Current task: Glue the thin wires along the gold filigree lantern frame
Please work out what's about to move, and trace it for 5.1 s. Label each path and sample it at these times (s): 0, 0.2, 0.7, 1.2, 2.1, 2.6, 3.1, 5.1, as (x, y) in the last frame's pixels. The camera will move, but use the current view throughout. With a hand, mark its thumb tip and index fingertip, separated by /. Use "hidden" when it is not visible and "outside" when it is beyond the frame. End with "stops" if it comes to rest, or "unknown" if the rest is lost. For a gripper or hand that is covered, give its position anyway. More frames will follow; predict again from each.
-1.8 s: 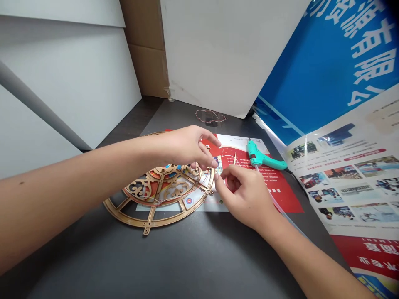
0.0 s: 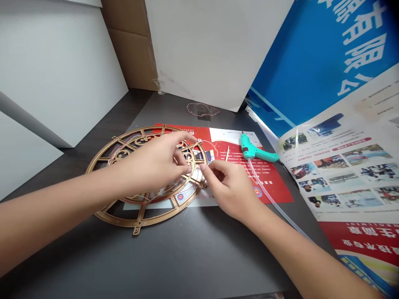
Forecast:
thin copper wire strand: (192, 172) (190, 175) (191, 175) (192, 176) (193, 174) (192, 170) (186, 177) (183, 185)
right hand: (196, 167)/(203, 186) (194, 175)/(203, 186) (193, 177)/(203, 188) (194, 176)/(202, 181) (192, 175)/(196, 181) (193, 170)/(193, 178) (194, 189)/(185, 188) (196, 190)/(188, 188)

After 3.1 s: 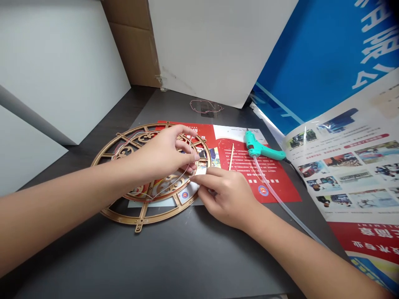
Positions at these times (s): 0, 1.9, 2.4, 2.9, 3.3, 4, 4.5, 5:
thin copper wire strand: (190, 174) (187, 182) (183, 187) (181, 189) (178, 191) (180, 191) (187, 185) (188, 184)
left hand: (200, 157)/(198, 140) (160, 193)/(161, 205) (158, 193)/(161, 203) (158, 195)/(162, 203) (156, 197)/(165, 203) (156, 205)/(168, 202) (158, 203)/(166, 206) (154, 204)/(164, 208)
right hand: (198, 187)/(189, 186) (200, 187)/(191, 185) (190, 195)/(183, 193) (183, 198)/(179, 199) (186, 197)/(178, 200) (189, 193)/(180, 201) (200, 180)/(191, 186) (200, 176)/(190, 181)

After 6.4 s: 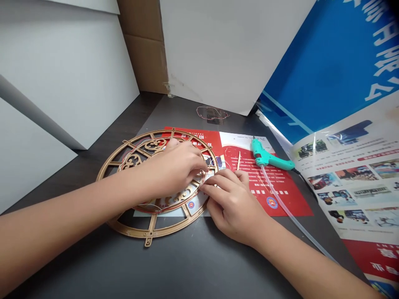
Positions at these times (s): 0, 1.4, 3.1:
left hand: (203, 177)/(201, 167) (204, 170)/(206, 158) (202, 149)/(195, 144)

